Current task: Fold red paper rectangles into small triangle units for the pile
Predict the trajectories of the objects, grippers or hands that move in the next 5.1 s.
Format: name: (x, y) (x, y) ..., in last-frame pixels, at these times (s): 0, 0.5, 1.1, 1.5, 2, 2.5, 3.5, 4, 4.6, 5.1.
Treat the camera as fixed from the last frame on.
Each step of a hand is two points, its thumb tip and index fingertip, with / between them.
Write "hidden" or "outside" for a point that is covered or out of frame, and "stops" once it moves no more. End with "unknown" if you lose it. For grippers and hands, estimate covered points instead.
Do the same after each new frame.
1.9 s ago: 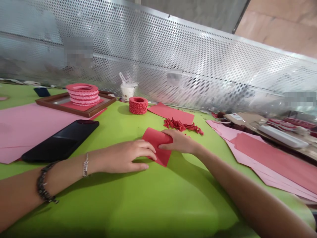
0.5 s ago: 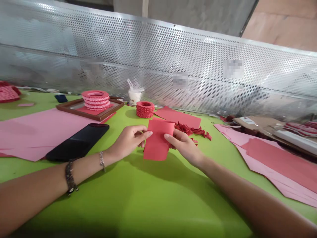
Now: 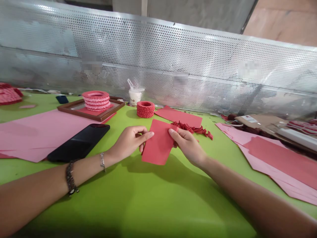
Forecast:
red paper rectangle: (159, 142) (160, 145) (155, 158) (156, 163) (155, 160) (157, 153) (154, 140) (151, 135) (165, 125) (149, 166)
left hand: (155, 134)/(145, 145) (156, 135)/(148, 145) (160, 144)/(166, 143) (161, 150)/(167, 146) (160, 148)/(167, 144) (161, 148)/(166, 148) (157, 138)/(159, 139) (154, 134)/(154, 138) (146, 124)/(146, 139) (154, 145)/(152, 151)
right hand: (169, 129)/(175, 142) (169, 129)/(175, 142) (164, 138)/(169, 153) (167, 135)/(173, 153) (163, 137)/(168, 158) (167, 134)/(170, 157) (162, 140)/(167, 164) (163, 140)/(169, 160) (176, 126)/(173, 135) (159, 148)/(162, 157)

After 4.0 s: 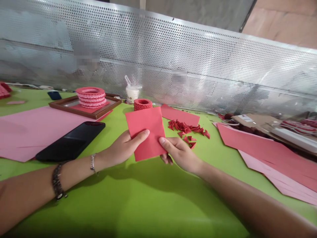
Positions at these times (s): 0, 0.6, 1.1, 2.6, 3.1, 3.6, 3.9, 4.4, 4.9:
red paper rectangle: (147, 134) (162, 124) (145, 165) (157, 150) (156, 159) (158, 151) (163, 140) (159, 139) (161, 137)
left hand: (150, 132)/(150, 136) (142, 122)/(142, 138) (150, 144)/(148, 150) (151, 138)/(145, 149) (153, 145)/(146, 156) (150, 140)/(142, 151) (153, 138)/(154, 137) (153, 137)/(146, 145) (153, 138)/(147, 145)
right hand: (159, 138)/(165, 159) (173, 124)/(169, 133) (155, 147)/(158, 156) (163, 136)/(159, 137) (169, 141)/(168, 147) (173, 130)/(171, 130) (171, 128)/(170, 133) (156, 154)/(157, 126) (177, 126)/(176, 116)

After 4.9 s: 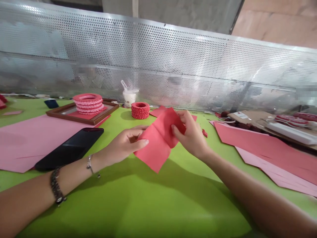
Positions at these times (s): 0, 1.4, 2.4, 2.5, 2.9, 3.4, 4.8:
red paper rectangle: (159, 139) (157, 147) (161, 156) (161, 158) (159, 169) (162, 166) (155, 154)
left hand: (151, 140)/(147, 147) (150, 138)/(148, 123) (155, 147)/(150, 152) (154, 143)/(150, 148) (153, 145)/(151, 152) (151, 144)/(149, 150) (138, 136)/(136, 141)
right hand: (175, 127)/(173, 118) (156, 148)/(156, 151) (160, 135)/(168, 147) (160, 136)/(168, 147) (155, 146)/(163, 157) (162, 150)/(162, 154) (169, 127)/(165, 131)

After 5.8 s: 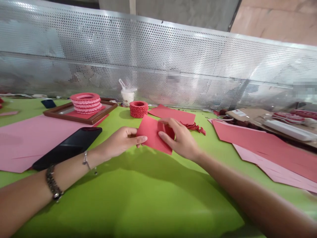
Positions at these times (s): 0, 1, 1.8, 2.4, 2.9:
red paper rectangle: (155, 135) (151, 147) (149, 153) (148, 154) (146, 154)
left hand: (148, 137)/(140, 146) (143, 131)/(147, 125) (143, 129)/(133, 140) (142, 128)/(134, 139) (142, 128)/(137, 140)
right hand: (160, 133)/(158, 124) (158, 135)/(163, 147) (163, 127)/(174, 142) stops

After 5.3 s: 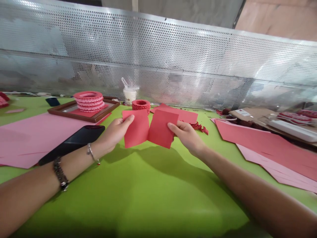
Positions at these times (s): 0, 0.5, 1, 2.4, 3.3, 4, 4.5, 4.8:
red paper rectangle: (150, 130) (154, 125) (175, 117) (154, 141) stops
small red paper piece: hidden hidden (140, 127) (143, 158) stops
right hand: (168, 123)/(168, 132) (172, 119)/(170, 127) (180, 113)/(177, 118) (160, 135)/(157, 131) (158, 138)/(151, 139) (163, 128)/(167, 143) (162, 130)/(167, 146) (161, 131)/(167, 147)

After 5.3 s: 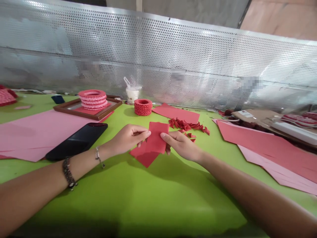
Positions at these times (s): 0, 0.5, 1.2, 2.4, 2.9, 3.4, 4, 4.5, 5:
red paper rectangle: (158, 138) (159, 131) (154, 145) (155, 144) (155, 148) (154, 145) (160, 135) (157, 148) (156, 145)
left hand: (151, 133)/(141, 144) (153, 136)/(142, 147) (150, 132)/(149, 115) (153, 138)/(151, 140) (155, 142)/(149, 148) (153, 136)/(148, 144) (153, 139)/(146, 148) (157, 153)/(147, 152) unknown
right hand: (160, 134)/(165, 150) (161, 131)/(162, 152) (160, 144)/(172, 154) (160, 138)/(163, 149) (163, 141)/(163, 146) (161, 137)/(160, 140) (155, 147)/(159, 126) (154, 160)/(154, 148) (154, 150)/(154, 149)

